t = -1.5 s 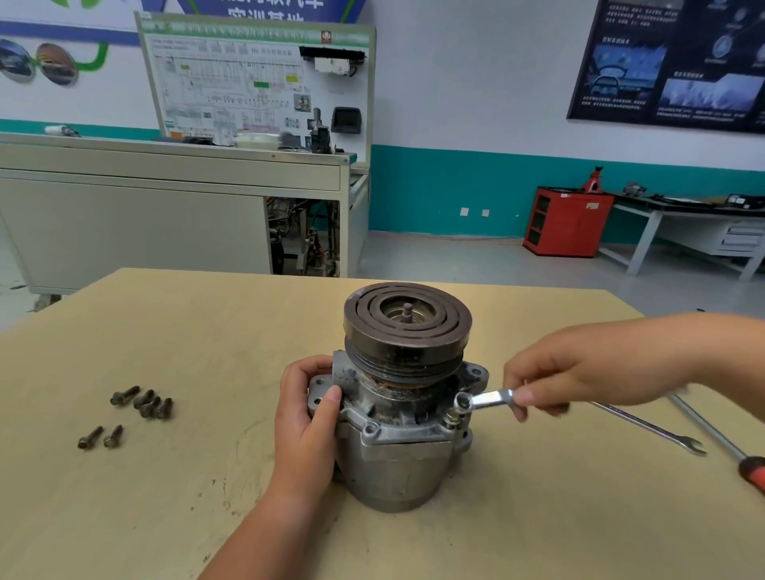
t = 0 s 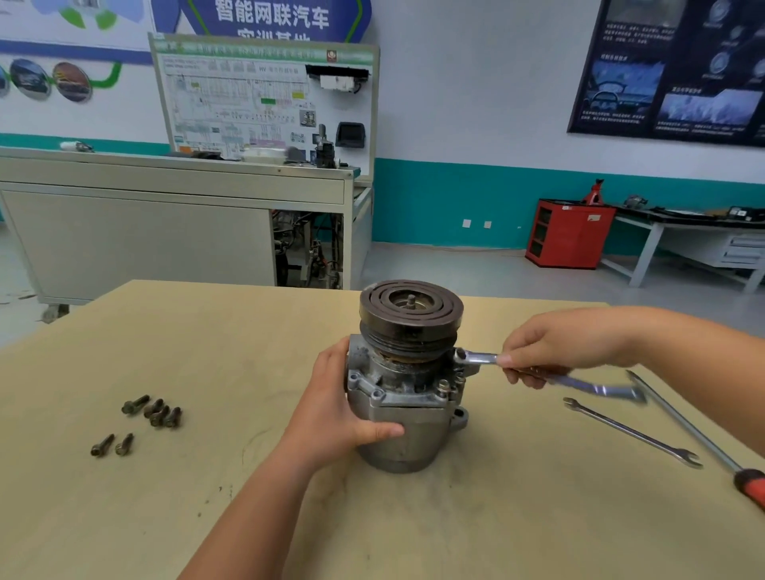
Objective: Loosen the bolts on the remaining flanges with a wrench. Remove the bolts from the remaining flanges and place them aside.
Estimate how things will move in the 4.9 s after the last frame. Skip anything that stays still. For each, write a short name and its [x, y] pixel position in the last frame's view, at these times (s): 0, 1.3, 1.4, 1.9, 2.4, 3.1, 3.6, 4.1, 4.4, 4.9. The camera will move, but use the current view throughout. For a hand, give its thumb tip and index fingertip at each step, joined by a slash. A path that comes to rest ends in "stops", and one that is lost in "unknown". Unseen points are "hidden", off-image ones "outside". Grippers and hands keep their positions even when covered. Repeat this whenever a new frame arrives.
offset ring wrench: [552, 377] [523, 354] [543, 391] [534, 470] [513, 366] [524, 429] hidden hidden hidden hidden
left hand: [410, 432]/[365, 331] [402, 423]/[352, 335] [404, 423]/[352, 336] [405, 424]/[351, 336] [400, 417]/[353, 337] [530, 493]/[536, 455] [462, 428]/[457, 368] [462, 416]/[467, 381] [452, 417]/[475, 383] [451, 424]/[441, 375]
right hand: [486, 358]/[504, 384] [477, 359]/[479, 380] [484, 358]/[487, 385] [453, 383]/[450, 411] [471, 366]/[473, 391] [510, 419]/[515, 415] [433, 376]/[435, 380] [437, 382]/[434, 379] stops

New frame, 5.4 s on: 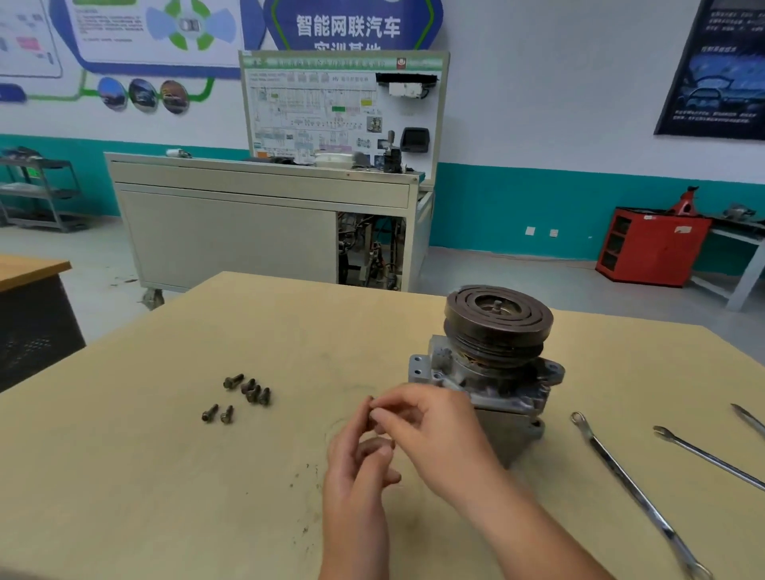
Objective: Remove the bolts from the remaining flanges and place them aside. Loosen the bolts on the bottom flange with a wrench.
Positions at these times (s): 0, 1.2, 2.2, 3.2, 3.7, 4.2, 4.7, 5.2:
offset ring wrench: [633, 490] [633, 490] [630, 495] [582, 482] [569, 472] [659, 492] [741, 402] [641, 493]
metal compressor with pulley: [489, 377] [489, 377] [497, 379] [503, 378] [508, 375] [500, 374] stops
dark flange bolt: [372, 410] [249, 413] stops
left hand: [393, 446]/[378, 396] [487, 423]/[419, 373] [535, 418]/[442, 354] [553, 423]/[543, 368] [565, 409]/[555, 364] [543, 419]/[542, 382] [535, 421]/[526, 374] [532, 427]/[467, 351]
right hand: [373, 414]/[361, 411] [582, 370]/[609, 336] [601, 433]/[615, 453] [533, 410]/[525, 427] [550, 398]/[520, 412] [640, 463]/[571, 486] [755, 369]/[717, 397] [675, 566]/[566, 443]

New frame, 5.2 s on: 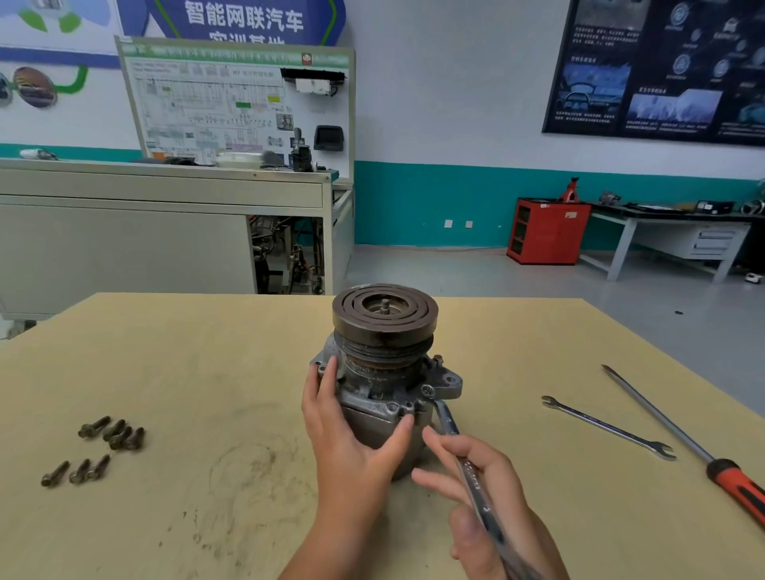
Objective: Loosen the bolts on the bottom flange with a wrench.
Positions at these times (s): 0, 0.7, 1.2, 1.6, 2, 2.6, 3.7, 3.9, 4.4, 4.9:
offset ring wrench: [476, 490] [540, 355] [491, 477] [553, 396] [560, 385] [491, 476] [558, 443] [486, 459] [493, 475] [525, 361]
left hand: [414, 424]/[347, 355] [408, 419]/[314, 355] [415, 421]/[311, 359] [412, 419]/[317, 363] [412, 418]/[312, 365] [413, 420]/[316, 365] stops
right hand: [486, 576]/[431, 440] [540, 318]/[518, 348] [443, 457]/[437, 409] [505, 366]/[472, 387] [543, 366]/[501, 363] [449, 437]/[432, 408] [571, 392]/[527, 378] [463, 442]/[471, 392] [435, 408]/[421, 427] [463, 358]/[468, 383]

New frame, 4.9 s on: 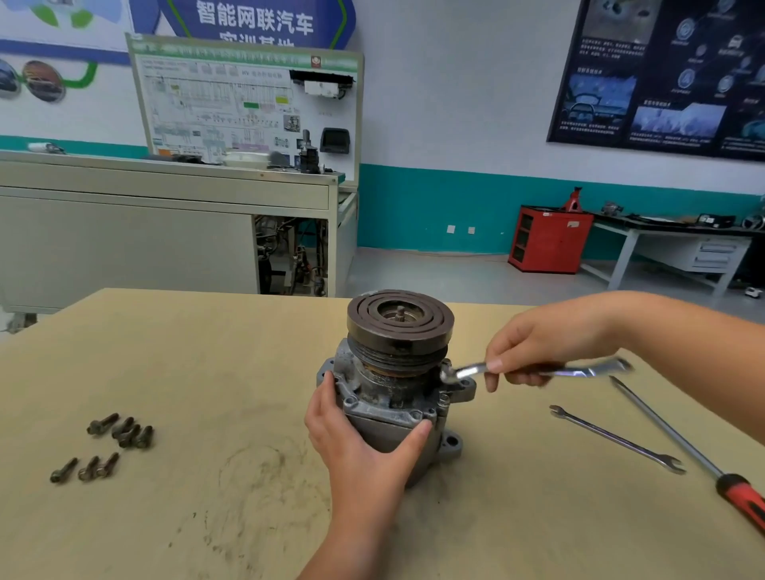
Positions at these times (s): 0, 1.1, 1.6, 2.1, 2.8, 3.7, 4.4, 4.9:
offset ring wrench: [540, 370] [560, 432] [562, 471] [529, 468] [514, 368] [508, 365] [522, 478] [558, 411]
right hand: [478, 364]/[483, 390] [482, 382]/[493, 410] [457, 397]/[473, 438] [478, 394]/[488, 425] [467, 376]/[480, 393] [463, 371]/[486, 396] [453, 398]/[457, 435] [479, 371]/[493, 400]

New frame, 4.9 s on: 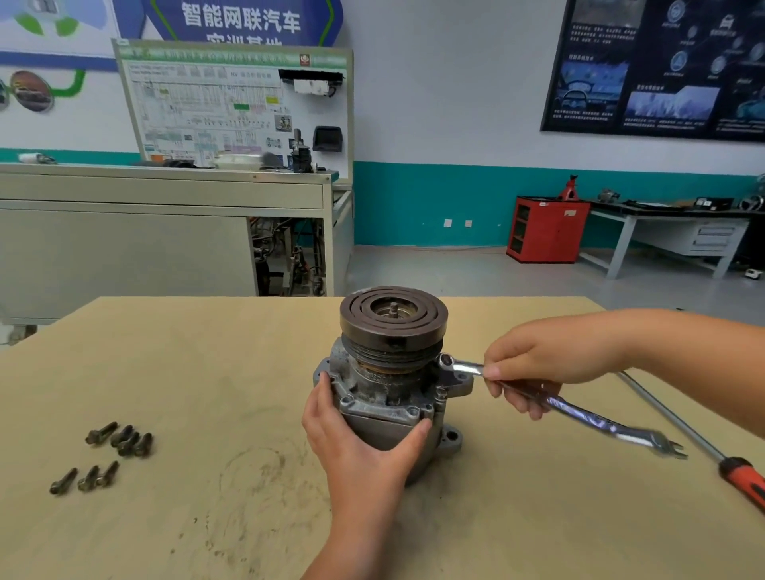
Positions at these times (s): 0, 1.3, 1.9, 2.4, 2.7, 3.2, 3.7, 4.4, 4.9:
offset ring wrench: [556, 403] [518, 475] [553, 435] [571, 463] [508, 343] [492, 472] [513, 345] [499, 472] [531, 373]
right hand: [476, 366]/[491, 395] [448, 393]/[452, 425] [480, 383]/[493, 408] [458, 393]/[485, 431] [461, 366]/[469, 377] [449, 391]/[447, 432] [447, 353]/[498, 383] [460, 404]/[456, 436] [469, 376]/[495, 399]

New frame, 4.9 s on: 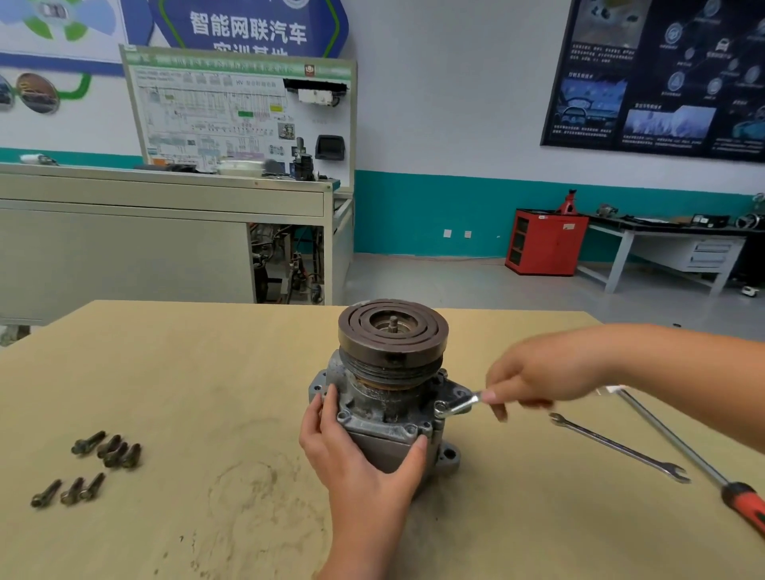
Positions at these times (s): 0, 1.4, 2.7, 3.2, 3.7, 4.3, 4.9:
offset ring wrench: [532, 392] [548, 465] [518, 494] [499, 359] [519, 489] [543, 403] [565, 493]
right hand: [468, 393]/[495, 418] [479, 411]/[493, 439] [458, 418]/[462, 449] [462, 380]/[481, 387] [454, 415]/[465, 449] [474, 393]/[500, 418] [458, 418]/[477, 447]

